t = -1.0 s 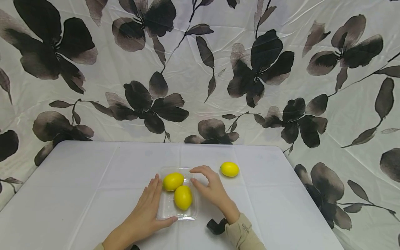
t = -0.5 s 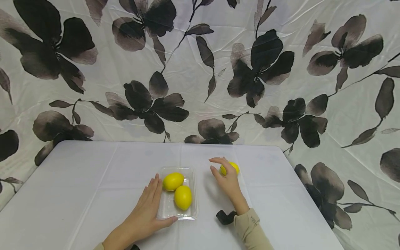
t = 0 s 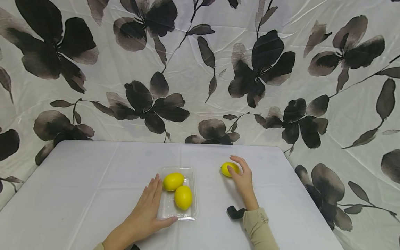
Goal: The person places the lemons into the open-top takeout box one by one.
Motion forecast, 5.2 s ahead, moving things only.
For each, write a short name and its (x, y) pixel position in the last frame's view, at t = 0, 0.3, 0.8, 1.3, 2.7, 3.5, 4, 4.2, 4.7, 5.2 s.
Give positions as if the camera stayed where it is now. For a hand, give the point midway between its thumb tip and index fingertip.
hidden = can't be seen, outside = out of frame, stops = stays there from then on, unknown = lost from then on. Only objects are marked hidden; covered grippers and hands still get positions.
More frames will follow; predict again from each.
yellow lemon: (229, 169) (230, 169) (229, 171) (228, 173) (222, 178) (220, 178) (209, 175) (203, 176) (183, 186) (173, 195)
right hand: (223, 161) (223, 165) (221, 168) (219, 170) (220, 178) (211, 176) (199, 174) (192, 175) (175, 184) (166, 194)

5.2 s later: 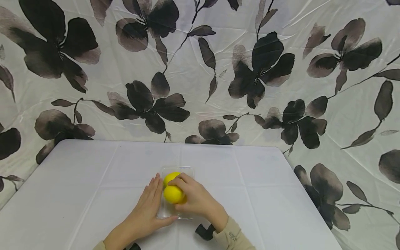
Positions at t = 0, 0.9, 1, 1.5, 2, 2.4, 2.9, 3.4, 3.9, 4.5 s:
yellow lemon: (174, 194) (169, 201) stops
right hand: (167, 194) (161, 199) (162, 200) (159, 202) (157, 201) (160, 202) (159, 204) (159, 200) (173, 190) (178, 191)

